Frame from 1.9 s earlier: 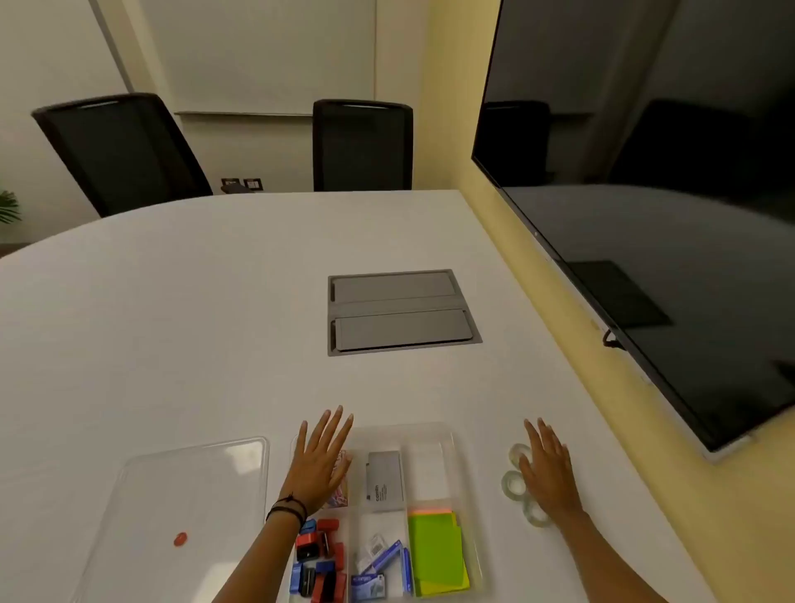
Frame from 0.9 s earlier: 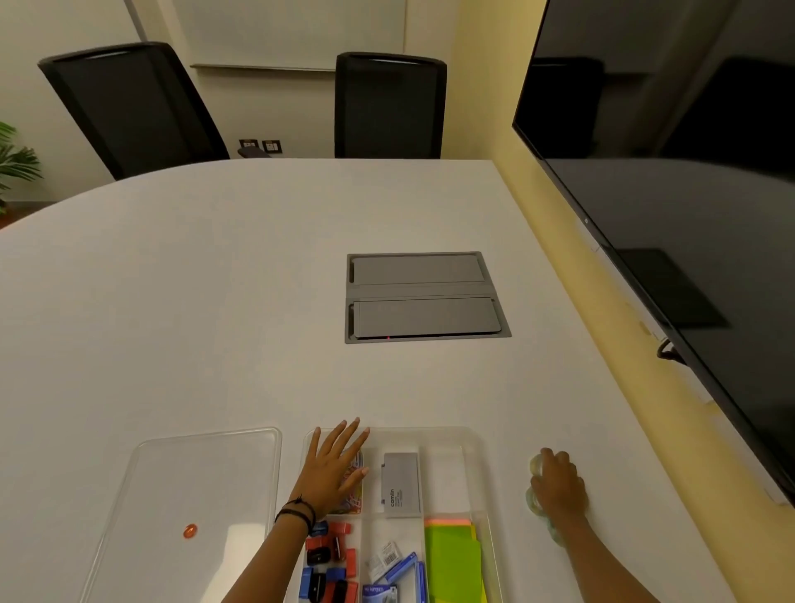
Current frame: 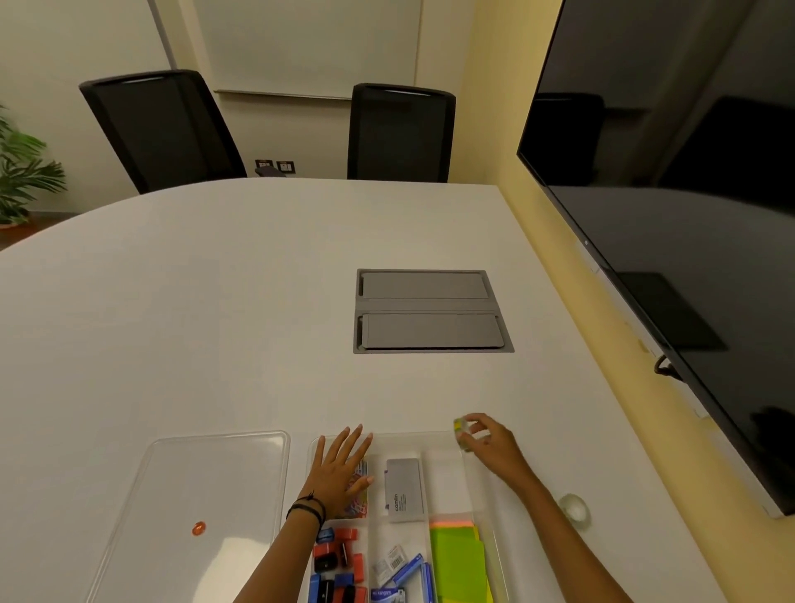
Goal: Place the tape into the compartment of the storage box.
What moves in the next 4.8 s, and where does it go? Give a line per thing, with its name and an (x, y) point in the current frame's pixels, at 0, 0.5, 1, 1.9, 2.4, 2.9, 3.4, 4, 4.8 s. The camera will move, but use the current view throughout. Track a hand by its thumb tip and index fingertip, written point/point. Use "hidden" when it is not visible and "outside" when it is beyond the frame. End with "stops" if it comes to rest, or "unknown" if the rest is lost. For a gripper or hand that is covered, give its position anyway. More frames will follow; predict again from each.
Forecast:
clear tape roll: (463, 431) (436, 464) stops
clear tape roll: (541, 512) (541, 512) (541, 512) (541, 512) (541, 512) (525, 513) (520, 504) (442, 482) (439, 501)
left hand: (366, 449)/(356, 413) (381, 506)/(363, 419) (376, 477)/(369, 431) stops
right hand: (458, 436)/(460, 423) (427, 468)/(435, 452) (425, 467)/(429, 446) (539, 506)/(539, 486) (538, 544)/(541, 504) (524, 533)/(522, 492) (509, 508)/(523, 489) (434, 475)/(446, 471) (478, 470)/(472, 462)

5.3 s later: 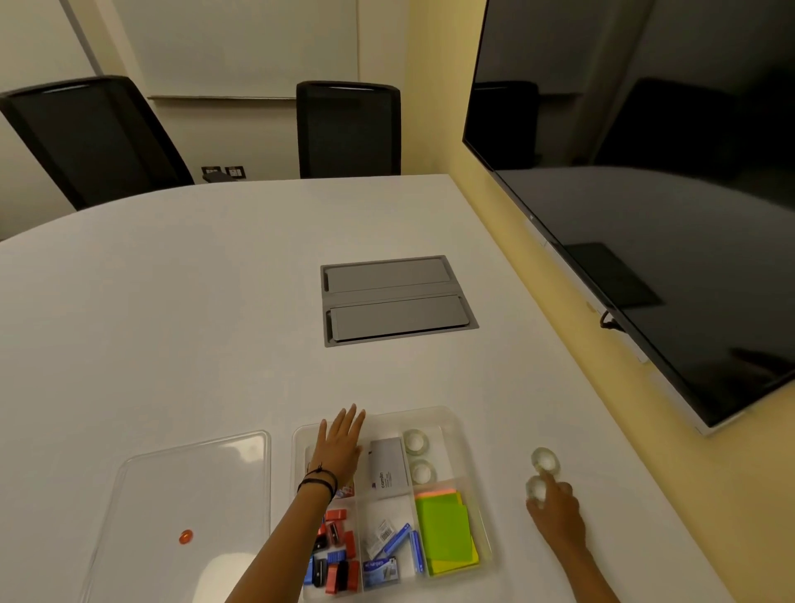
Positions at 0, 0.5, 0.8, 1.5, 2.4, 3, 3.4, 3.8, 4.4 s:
clear tape roll: (538, 489) (518, 487) (491, 441) (420, 443) (431, 445) stops
clear tape roll: (545, 461) (545, 461) (545, 461) (545, 461) (536, 470) (530, 476) (490, 422) (443, 434) (434, 456)
right hand: (528, 503)/(542, 476) (522, 501)/(516, 474) (479, 450)/(490, 429) (439, 447)/(416, 431) (529, 454)/(530, 425) (526, 491)/(526, 467) (487, 413)/(487, 413) (434, 426)/(436, 428) (434, 467)/(430, 447)

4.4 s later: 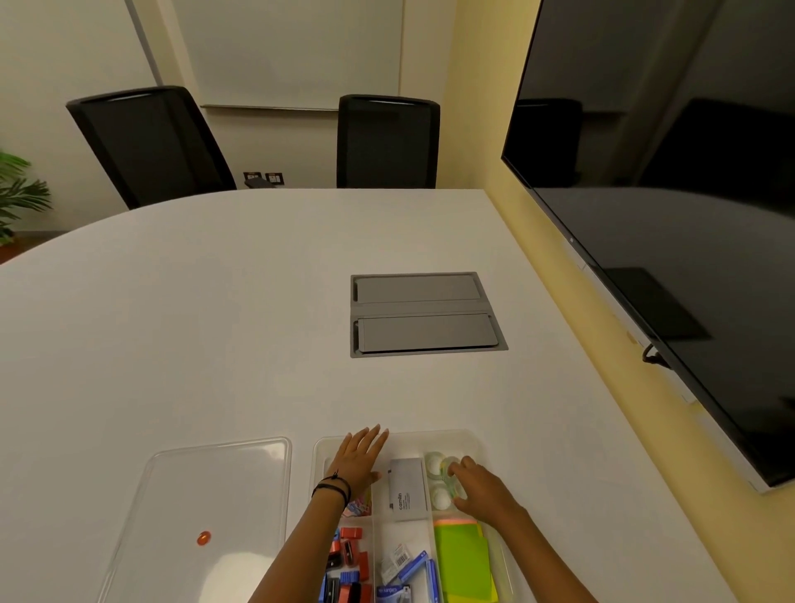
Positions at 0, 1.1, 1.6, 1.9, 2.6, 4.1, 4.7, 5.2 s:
clear tape roll: (450, 468) hidden (437, 463) (433, 463) (433, 463) (441, 460) stops
right hand: (455, 494)/(451, 471) (450, 467)/(444, 438) (443, 465)/(440, 439) (434, 465)/(432, 440) (436, 469)/(429, 452) (454, 483)/(453, 494) (448, 482)/(453, 456) (438, 488)/(442, 488)

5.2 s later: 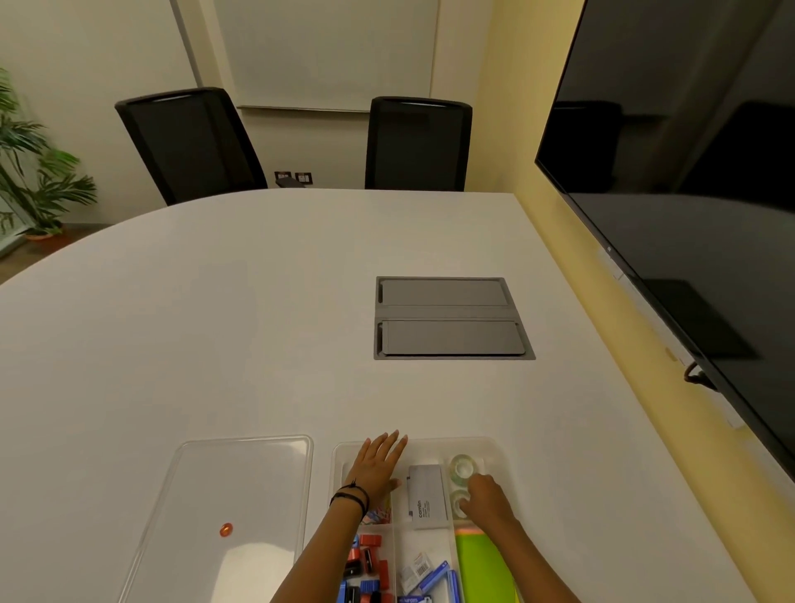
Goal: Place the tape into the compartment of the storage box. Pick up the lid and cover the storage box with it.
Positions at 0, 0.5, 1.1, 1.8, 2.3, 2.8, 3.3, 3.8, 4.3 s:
clear plastic lid with red sticker: (226, 530) (226, 530) (226, 530) (226, 530) (226, 530) (226, 530) (228, 529) (214, 527) (219, 499)
left hand: (396, 473)/(401, 431) (398, 474)/(401, 431) (397, 474)/(401, 431) (370, 472)/(368, 431) (187, 585)/(176, 546) outside outside/(96, 601) outside (51, 568)/(72, 546)
right hand: (460, 499)/(464, 499) (470, 494)/(468, 495) (479, 494)/(476, 495) (464, 490)/(449, 474) (368, 551)/(352, 536) outside/(277, 593) outside/(285, 571) outside/(269, 576) (296, 531)/(289, 507)

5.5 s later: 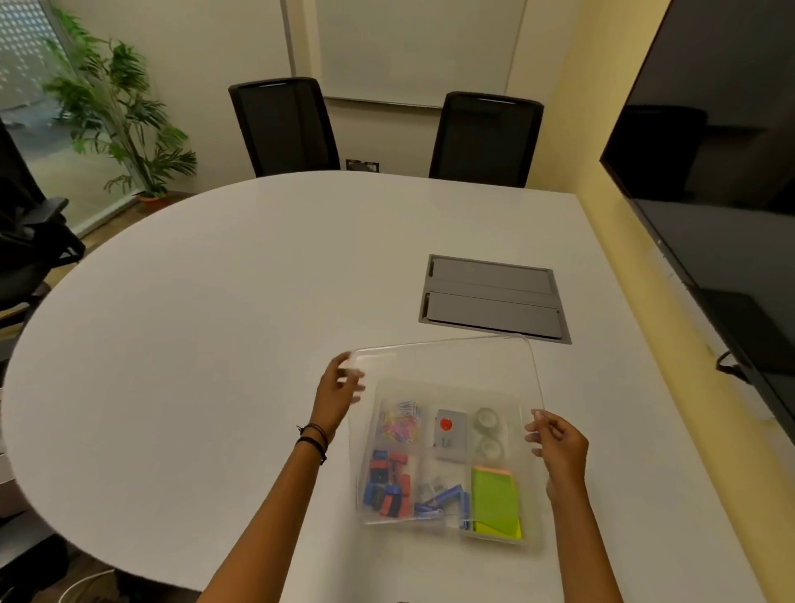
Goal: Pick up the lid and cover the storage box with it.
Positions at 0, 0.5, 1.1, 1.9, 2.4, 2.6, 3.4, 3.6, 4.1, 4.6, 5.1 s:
clear plastic lid with red sticker: (446, 425) (451, 440) (445, 445) (442, 450) stops
left hand: (357, 372)/(354, 354) (372, 429)/(373, 416) (371, 436)/(371, 436) (364, 445)/(363, 440) (362, 445)/(364, 446) (360, 445)/(366, 453) (363, 445)/(370, 446) (362, 444)/(370, 443) (369, 419)/(360, 406) (439, 406)/(435, 378) (437, 400)/(433, 383)
right hand: (537, 415)/(531, 414) (541, 457)/(530, 458) (536, 470)/(535, 460) (529, 476)/(528, 488) (528, 481)/(528, 497) (527, 480)/(528, 496) (529, 480)/(523, 495) (528, 478)/(524, 496) (522, 461)/(530, 460) (470, 421)/(464, 387) (464, 416)/(456, 386)

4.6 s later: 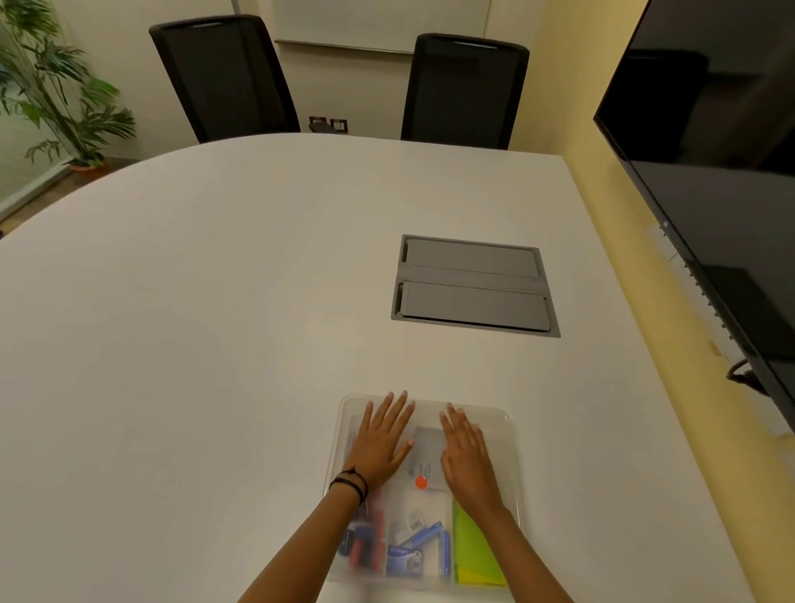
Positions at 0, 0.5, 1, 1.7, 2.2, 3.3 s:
left hand: (414, 433)/(409, 398) (412, 429)/(408, 402) (397, 420)/(386, 390) (403, 423)/(386, 392) (395, 416)/(380, 382) (397, 427)/(385, 399)
right hand: (450, 447)/(443, 408) (444, 438)/(434, 404) (453, 436)/(448, 403) (456, 433)/(454, 403) (470, 434)/(474, 403) (447, 522)/(455, 478)

